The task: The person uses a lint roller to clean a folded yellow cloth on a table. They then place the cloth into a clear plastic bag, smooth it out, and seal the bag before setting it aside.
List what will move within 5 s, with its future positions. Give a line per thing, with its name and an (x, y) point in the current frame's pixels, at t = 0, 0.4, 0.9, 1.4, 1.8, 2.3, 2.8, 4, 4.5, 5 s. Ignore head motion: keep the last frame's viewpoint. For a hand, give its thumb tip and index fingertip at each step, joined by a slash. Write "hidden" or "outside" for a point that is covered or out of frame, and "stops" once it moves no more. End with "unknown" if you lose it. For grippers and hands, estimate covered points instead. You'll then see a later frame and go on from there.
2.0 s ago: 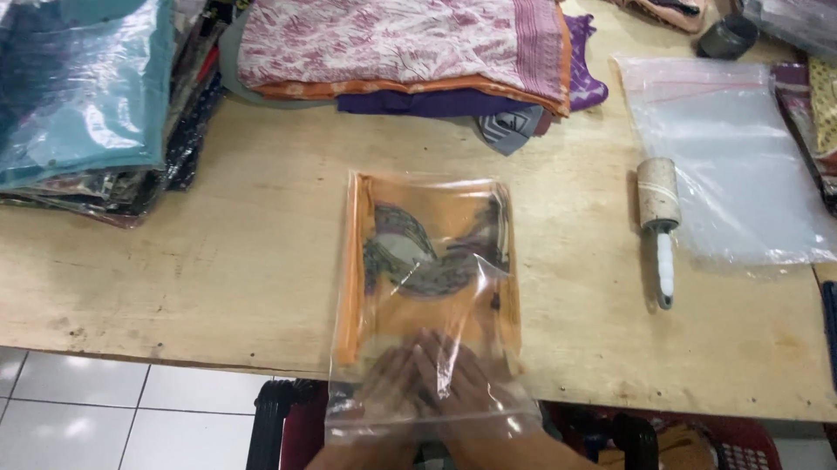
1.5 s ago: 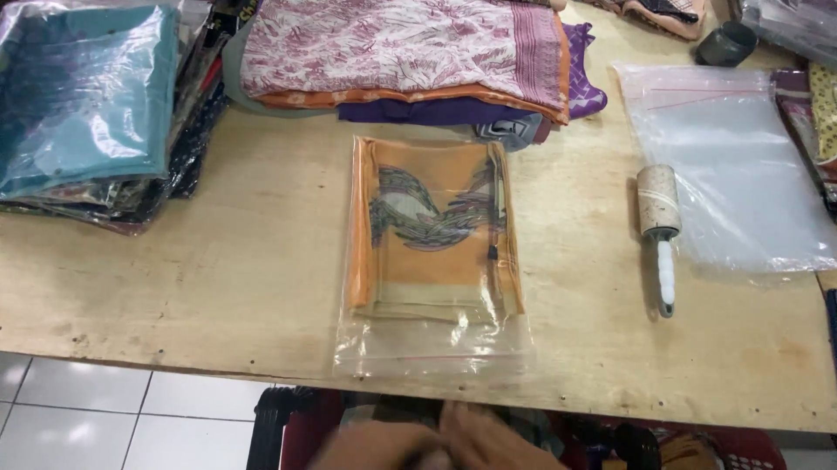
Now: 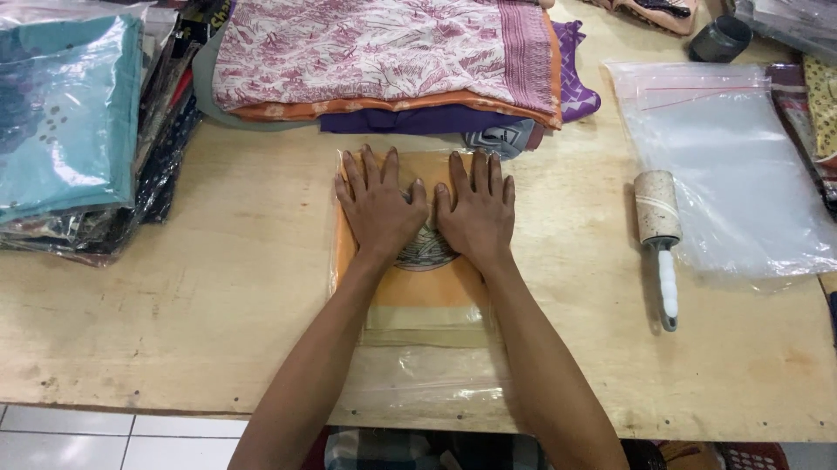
clear plastic bag with folded yellow cloth: (421, 272) (425, 272) (432, 270) (426, 272) (425, 273) (423, 272) (423, 269) (424, 278) (420, 271) (407, 319)
left hand: (419, 186)/(393, 153) (382, 172)/(323, 158) (400, 186)/(366, 156) (402, 188)/(370, 156) (410, 191)/(392, 152) (407, 190)/(393, 155) (408, 175)/(388, 155) (409, 318)/(394, 261) (407, 326)/(389, 263) (385, 305)/(342, 258)
right hand: (439, 185)/(455, 155) (448, 186)/(483, 146) (506, 161)/(513, 137) (444, 192)/(460, 162) (443, 196)/(461, 164) (443, 196)/(460, 164) (460, 179)/(479, 148) (455, 278)/(461, 227) (445, 312)/(456, 255) (452, 250)/(449, 250)

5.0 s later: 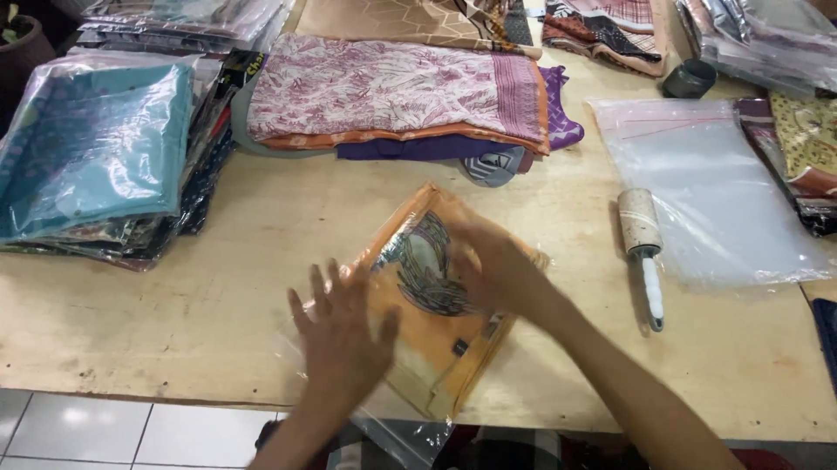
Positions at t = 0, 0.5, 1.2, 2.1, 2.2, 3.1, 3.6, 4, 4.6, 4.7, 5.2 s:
clear plastic bag with folded yellow cloth: (412, 313) (406, 293) (399, 288) (415, 290) (425, 304) (460, 295) (447, 290) stops
left hand: (392, 302)/(356, 260) (375, 260)/(376, 219) (429, 230)/(419, 201) (324, 266)/(289, 244) (332, 281)/(298, 260) (405, 218)/(409, 196) (439, 194)/(448, 180) (415, 190)/(411, 186) (490, 192)/(493, 183) stops
right hand: (451, 250)/(448, 252) (463, 248)/(485, 215) (432, 213)/(438, 189) (463, 223)/(475, 201) (478, 235)/(492, 211) (470, 193)/(471, 171) (494, 190)/(502, 196) (513, 184)/(511, 193) stops

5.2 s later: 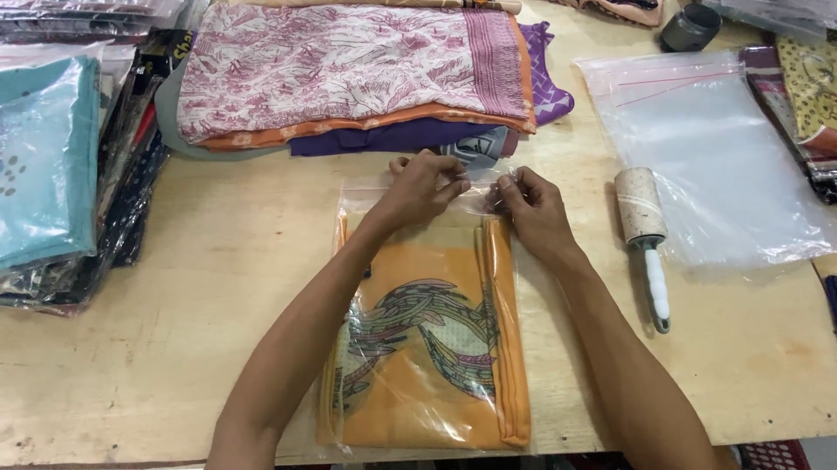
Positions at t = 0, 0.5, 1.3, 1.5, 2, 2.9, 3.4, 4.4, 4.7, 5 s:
left hand: (465, 186)/(467, 181) (473, 187)/(473, 179) (475, 190)/(475, 184) (475, 187)/(475, 182) (473, 188)/(475, 182) (482, 191)/(480, 186) (466, 182)/(467, 175) (465, 187)/(467, 185) (456, 189)/(455, 186) (455, 189)/(457, 185)
right hand: (496, 177)/(493, 192) (490, 180)/(489, 192) (494, 185)/(489, 190) (490, 189)/(485, 191) (490, 190)/(486, 188) (491, 191)/(490, 188) (503, 181)/(501, 184) (484, 194)/(487, 192) (486, 188)/(489, 188) (492, 185)/(495, 182)

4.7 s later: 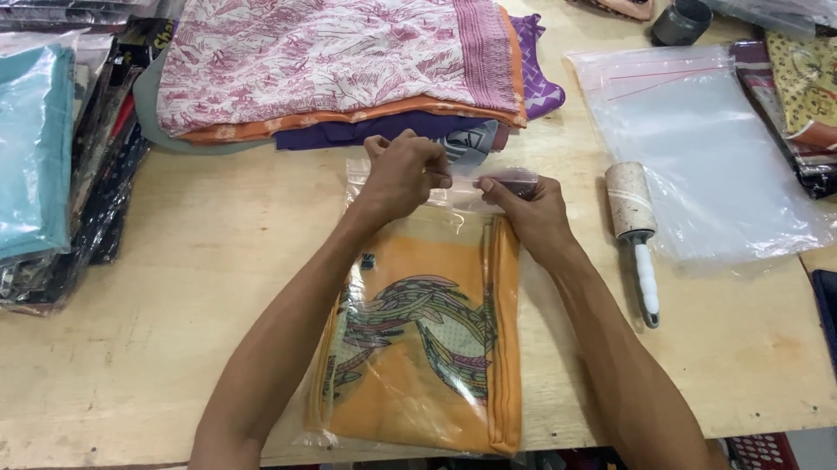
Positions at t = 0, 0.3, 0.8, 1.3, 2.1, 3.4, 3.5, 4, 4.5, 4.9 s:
clear plastic bag with folded yellow cloth: (422, 298) (426, 295) (426, 292) (432, 289) (439, 286) stops
left hand: (447, 182)/(447, 179) (446, 182)/(449, 178) (430, 184)/(436, 177) (430, 181)/(433, 169) (418, 175)/(419, 167) (385, 169)/(382, 159) (385, 170)/(381, 158) (397, 167)/(403, 150) (414, 173)/(414, 157) (430, 171)/(427, 165)
right hand: (478, 181)/(481, 181) (484, 178)/(487, 175) (487, 179)/(488, 175) (491, 176)/(492, 173) (500, 171)/(502, 169) (503, 168)/(508, 165) (503, 169)/(508, 166) (503, 169)/(506, 168) stops

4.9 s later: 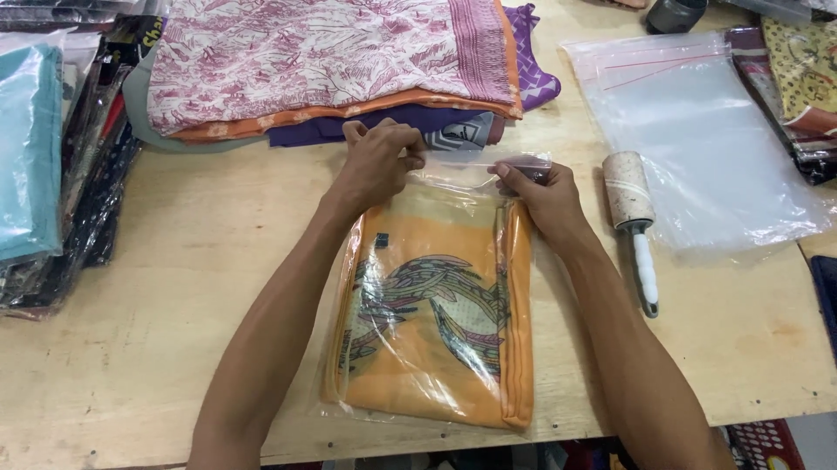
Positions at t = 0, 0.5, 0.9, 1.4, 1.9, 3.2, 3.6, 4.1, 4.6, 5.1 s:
clear plastic bag with folded yellow cloth: (437, 277) (435, 278) (433, 280) (428, 286) (428, 294) (435, 298) (427, 309) (428, 300) stops
left hand: (424, 167)/(421, 161) (435, 167)/(440, 159) (447, 168)/(451, 160) (460, 174)/(464, 169) (455, 165)/(454, 138) (428, 195)/(412, 171) (407, 204)/(385, 180) (414, 196)/(385, 171) stops
right hand: (495, 168)/(497, 166) (491, 169)/(492, 167) (488, 170)/(490, 166) (477, 174)/(480, 170) (514, 167)/(546, 142) (455, 211)/(479, 173) (427, 194)/(440, 163) (437, 193)/(442, 166) stops

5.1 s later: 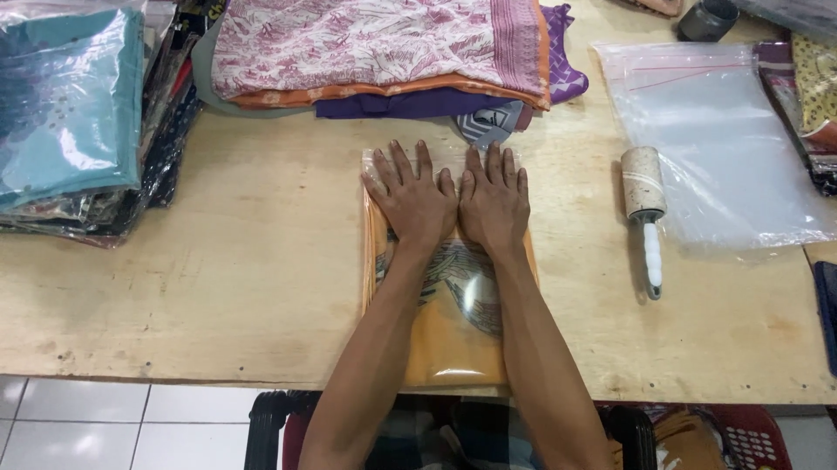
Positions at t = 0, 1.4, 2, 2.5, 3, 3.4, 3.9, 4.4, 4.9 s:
clear plastic bag with folded yellow cloth: (449, 258) (449, 258) (449, 258) (449, 258) (449, 258) (449, 258) (454, 261) (418, 177) (103, 297)
left hand: (446, 173)/(420, 146) (450, 286)/(432, 235) (428, 243)/(413, 222) (449, 194)/(426, 160) (450, 193)/(426, 159) (406, 174)/(365, 152) (409, 187)/(399, 167) (283, 144)/(287, 171) outside
right hand: (465, 173)/(470, 149) (468, 299)/(481, 253) (523, 253)/(524, 217) (462, 203)/(475, 168) (464, 202)/(472, 173) (567, 184)/(576, 157) (510, 229)/(524, 232) (577, 203)/(566, 162) (163, 239)/(183, 233)

